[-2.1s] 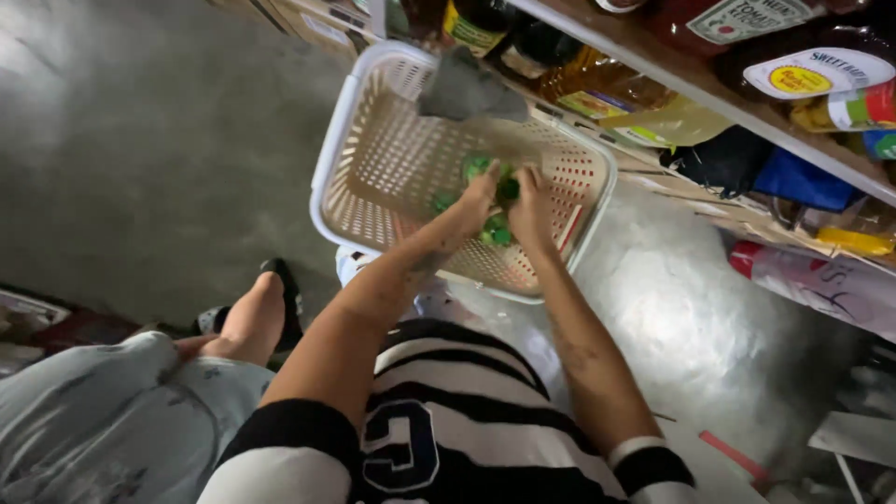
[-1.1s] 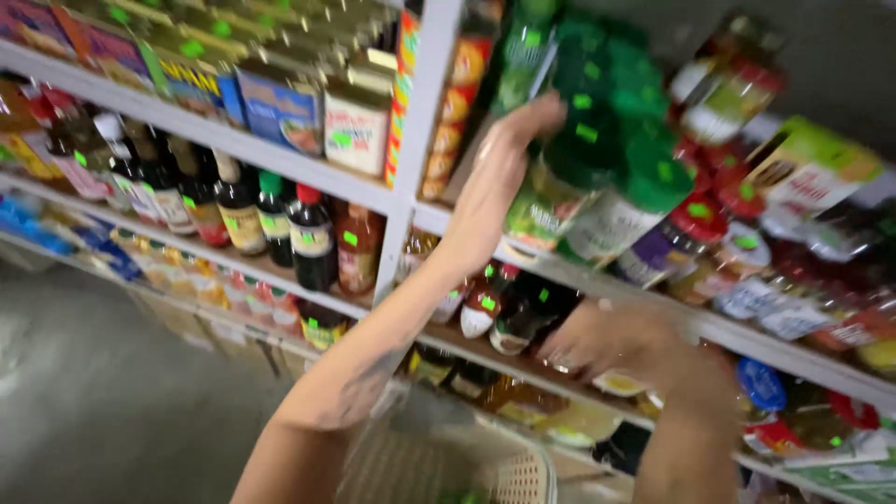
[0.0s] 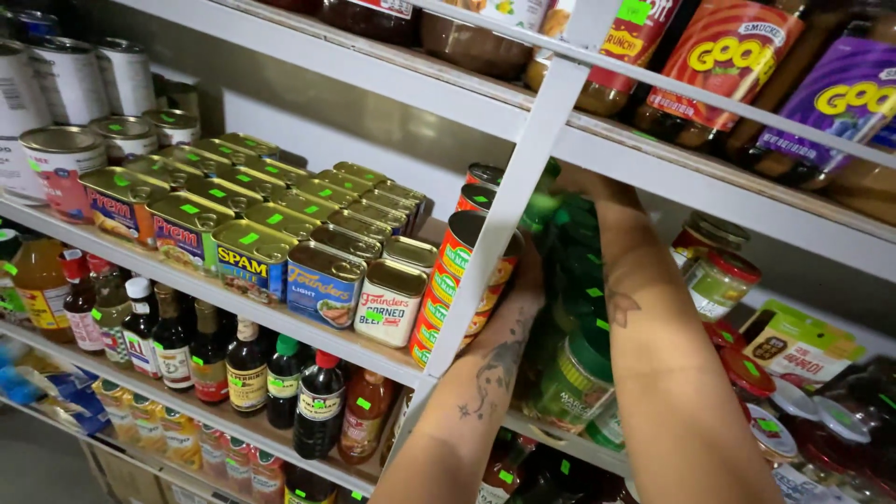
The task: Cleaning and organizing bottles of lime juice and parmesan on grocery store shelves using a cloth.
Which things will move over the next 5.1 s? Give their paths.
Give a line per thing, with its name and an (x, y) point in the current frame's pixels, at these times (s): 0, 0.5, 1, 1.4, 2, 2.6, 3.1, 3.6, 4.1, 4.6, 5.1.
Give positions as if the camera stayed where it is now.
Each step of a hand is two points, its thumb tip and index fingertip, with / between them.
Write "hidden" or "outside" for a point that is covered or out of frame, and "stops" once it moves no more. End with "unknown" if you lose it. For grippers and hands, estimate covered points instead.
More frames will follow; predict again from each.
green lime juice bottle: (539, 196) (554, 189) (618, 216) (725, 430) outside outside hidden hidden hidden hidden hidden
green lime juice bottle: hidden hidden hidden hidden hidden hidden (490, 268) (490, 268) (493, 221) (495, 186) (496, 159)
left hand: (520, 231)/(509, 224) (534, 225)/(544, 219) (577, 214)/(564, 206) (702, 457)/(574, 296) outside outside outside (523, 182)/(526, 150) (479, 181)/(472, 155) (459, 156)/(458, 139) (478, 181)/(493, 173)
right hand: (556, 185)/(557, 143) (564, 201)/(569, 158) (628, 303)/(643, 279) outside outside outside outside (529, 229)/(526, 213) (514, 201)/(514, 180) (487, 185)/(493, 151) (505, 175)/(515, 130)

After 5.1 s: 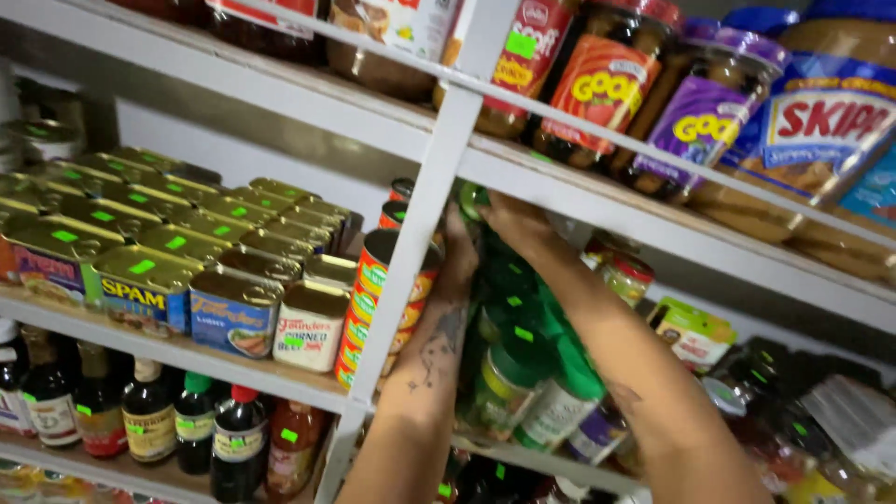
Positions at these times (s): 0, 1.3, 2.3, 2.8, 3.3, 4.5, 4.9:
green lime juice bottle: (473, 203) outside outside outside stops
left hand: (444, 213)/(457, 204) outside outside outside (509, 417)/(467, 342) (450, 307)/(442, 296) (462, 326)/(470, 310)
right hand: (475, 212)/(482, 169) outside outside outside (503, 438)/(523, 423) (533, 436)/(575, 435) (531, 432)/(579, 428)

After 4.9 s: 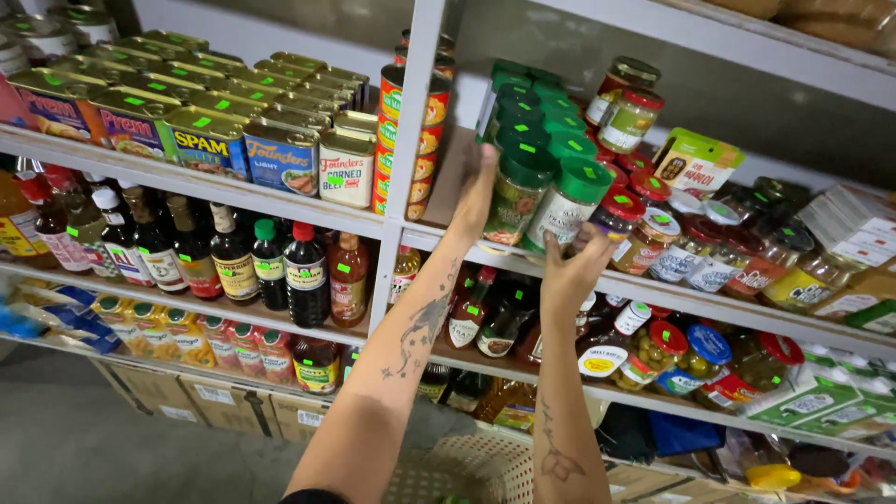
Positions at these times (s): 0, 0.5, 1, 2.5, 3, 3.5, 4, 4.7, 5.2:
gray cleaning cloth: hidden hidden (411, 408) (502, 490) outside (480, 453) (452, 381) (458, 316) (472, 368)
green lime juice bottle: (440, 490) (440, 490) (440, 490) (440, 490) (422, 485) (435, 425) (441, 376) (439, 417) (435, 350)
parmesan jar with green label: (515, 196) hidden hidden hidden hidden hidden (473, 253) stops
parmesan jar with white label: (567, 207) hidden hidden hidden hidden hidden (539, 239) stops
left hand: (484, 150)/(490, 149) (489, 276)/(481, 243) (414, 493)/(412, 488) outside/(430, 493) outside (445, 476)/(433, 421) (441, 362)/(445, 336) (430, 352)/(440, 337) (427, 329)/(410, 316)
right hand: (545, 236)/(585, 224) (529, 333)/(546, 321) (436, 417)/(433, 395) (509, 481)/(520, 469) (433, 503)/(440, 480) (462, 430)/(464, 401) (443, 394)/(472, 345) (529, 333)/(514, 330) (499, 356)/(499, 322)

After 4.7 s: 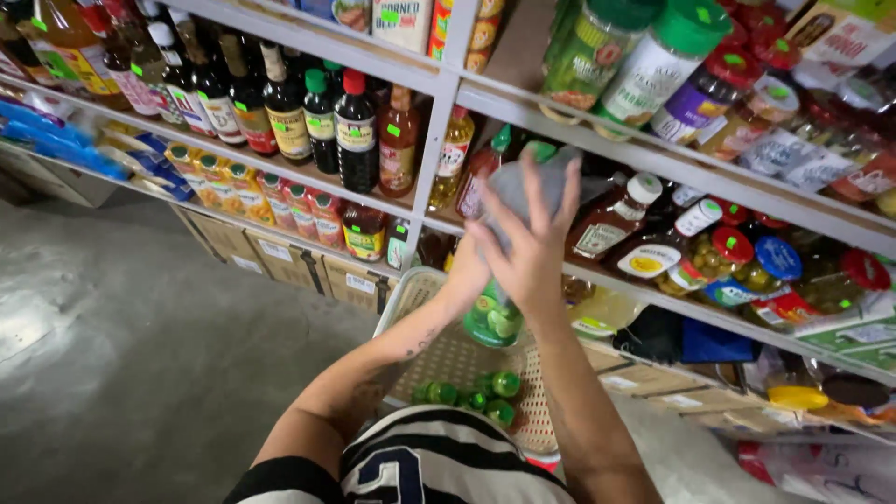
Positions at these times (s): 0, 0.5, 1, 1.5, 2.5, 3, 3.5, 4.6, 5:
gray cleaning cloth: (529, 193) (545, 243) (534, 295) (543, 307) (543, 251) (526, 320) (538, 319) (585, 186) (586, 178)
green lime juice bottle: (500, 287) (504, 222) (510, 225) (517, 194) (520, 195) (550, 194) (534, 208) (538, 228) (537, 230)
left hand: (496, 225)/(506, 214) (496, 202)/(476, 189) (496, 207)/(503, 191) (522, 212)/(492, 188) (498, 210)/(504, 191) (508, 212)/(522, 177) (523, 244)/(526, 193) (547, 254)/(519, 206) (543, 254)/(527, 209)
right hand: (604, 221)/(587, 217) (574, 234)/(579, 200) (562, 234)/(550, 201) (581, 274)/(569, 238) (525, 269)/(561, 221) (585, 260)/(559, 235) (570, 309)/(577, 244) (607, 168)/(590, 153) (563, 205)/(583, 147)

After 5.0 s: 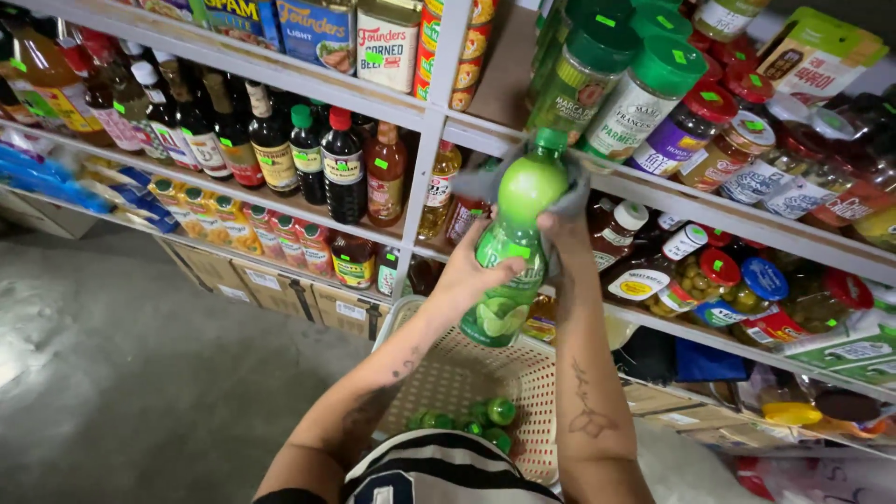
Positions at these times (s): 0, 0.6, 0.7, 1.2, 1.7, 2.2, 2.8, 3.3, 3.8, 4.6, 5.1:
gray cleaning cloth: (560, 189) (549, 241) (561, 238) (574, 199) (552, 236) (527, 286) (558, 191) (527, 260) (526, 144) (533, 104) (548, 113)
green lime juice bottle: (515, 241) (507, 231) (512, 232) (521, 245) (510, 218) (491, 202) (510, 240) (532, 181) (606, 100) (542, 29) outside
left hand: (522, 263)/(506, 220) (488, 235)/(482, 212) (498, 240)/(492, 216) (512, 251)/(496, 224) (491, 214)/(479, 200) (464, 211)/(470, 182) (492, 231)/(484, 215) (519, 211)/(501, 158) (520, 132)/(508, 56) (491, 96)/(480, 72) (496, 104)/(492, 49)
right hand: (539, 215)/(556, 160) (551, 246)/(556, 217) (579, 240)/(566, 217) (583, 193)/(561, 177) (545, 219)/(539, 206) (529, 259)/(518, 226) (557, 206)/(564, 178) (485, 278)/(548, 195) (521, 123)/(583, 81) (506, 113)/(575, 59) (508, 133)/(526, 102)

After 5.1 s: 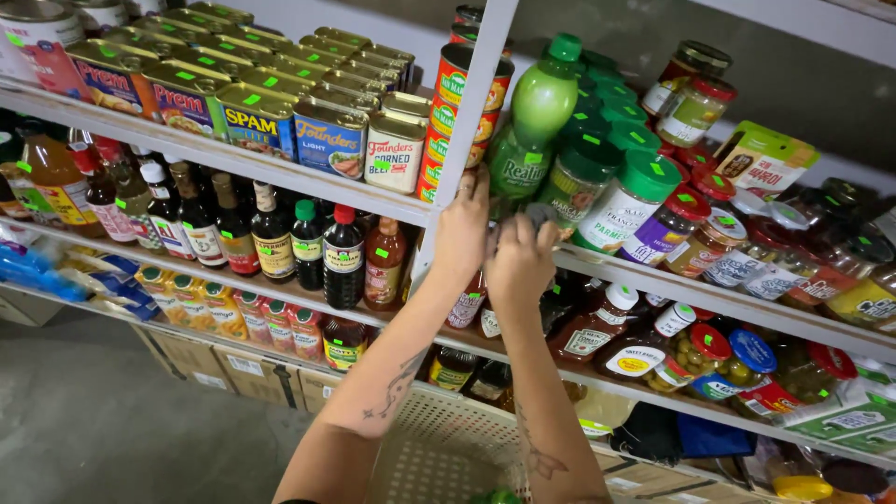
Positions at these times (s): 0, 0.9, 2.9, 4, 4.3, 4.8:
gray cleaning cloth: (532, 220) hidden hidden hidden (532, 431) (504, 357)
green lime juice bottle: (533, 126) (526, 117) hidden hidden hidden (473, 183)
green lime juice bottle: outside outside outside (487, 457) (494, 409) (475, 366)
left hand: (486, 213)/(481, 170) (521, 193)/(492, 175) (527, 373)/(515, 356) (455, 497)/(458, 437) (490, 446)/(478, 395) (471, 361)/(464, 332)
right hand: (497, 236)/(512, 211) (496, 232)/(517, 192) (518, 379)/(523, 361) (500, 474)/(503, 450) (521, 420)/(525, 393) (516, 329)/(496, 320)

